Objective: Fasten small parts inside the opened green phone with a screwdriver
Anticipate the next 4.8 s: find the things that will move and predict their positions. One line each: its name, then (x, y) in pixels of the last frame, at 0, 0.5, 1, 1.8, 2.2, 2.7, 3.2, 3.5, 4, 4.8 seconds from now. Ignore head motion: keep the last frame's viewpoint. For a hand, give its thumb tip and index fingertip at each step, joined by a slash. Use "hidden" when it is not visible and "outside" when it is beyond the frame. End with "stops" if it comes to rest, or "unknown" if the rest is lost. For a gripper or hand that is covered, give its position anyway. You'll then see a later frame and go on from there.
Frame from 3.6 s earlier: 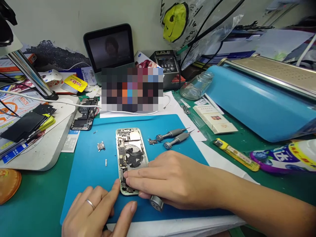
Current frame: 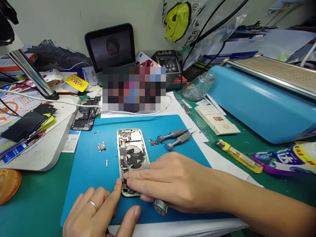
grey precision screwdriver: (160, 206) (160, 205) (161, 205) (159, 203) (160, 205) (170, 205) (171, 210) (173, 207) stops
left hand: (126, 204)/(121, 180) (127, 205)/(121, 181) (127, 205)/(121, 181) (128, 204)/(122, 181) (129, 203)/(123, 181) (129, 204)/(122, 181) (129, 204)/(122, 180) (129, 203)/(121, 180) (129, 202)/(121, 171) (120, 196)/(123, 174)
right hand: (140, 192)/(130, 185) (141, 190)/(129, 185) (141, 191)/(130, 186) (140, 192)/(129, 186) (140, 193)/(129, 188) (150, 196)/(139, 190) (150, 203)/(138, 199) (154, 196)/(142, 199) (155, 195)/(147, 197) (155, 196)/(146, 198)

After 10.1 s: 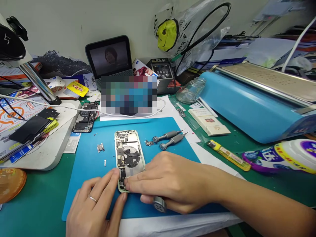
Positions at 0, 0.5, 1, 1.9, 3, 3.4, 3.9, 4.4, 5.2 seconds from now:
right hand: (143, 196)/(129, 193) (140, 198)/(126, 193) (139, 199)/(126, 192) (141, 198)/(132, 192) (145, 196)/(136, 191) stops

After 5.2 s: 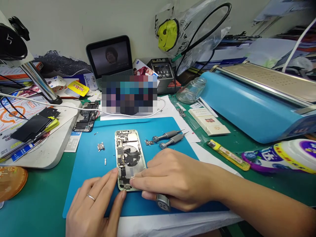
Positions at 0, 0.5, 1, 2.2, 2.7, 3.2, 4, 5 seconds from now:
grey precision screwdriver: (163, 201) (163, 203) (162, 202) (160, 204) (174, 152) (194, 119) (199, 122) (212, 128)
left hand: (117, 190)/(118, 171) (118, 191)/(118, 172) (118, 191)/(118, 172) (117, 192)/(119, 172) (119, 190)/(119, 169) (121, 187)/(117, 166) (162, 141)/(158, 131) (164, 148)/(162, 149)
right hand: (144, 192)/(135, 190) (144, 196)/(132, 191) (143, 192)/(134, 192) (140, 197)/(126, 191) (157, 148)/(147, 140) (177, 111)/(166, 115) (188, 107)/(176, 115) (205, 108)/(181, 123)

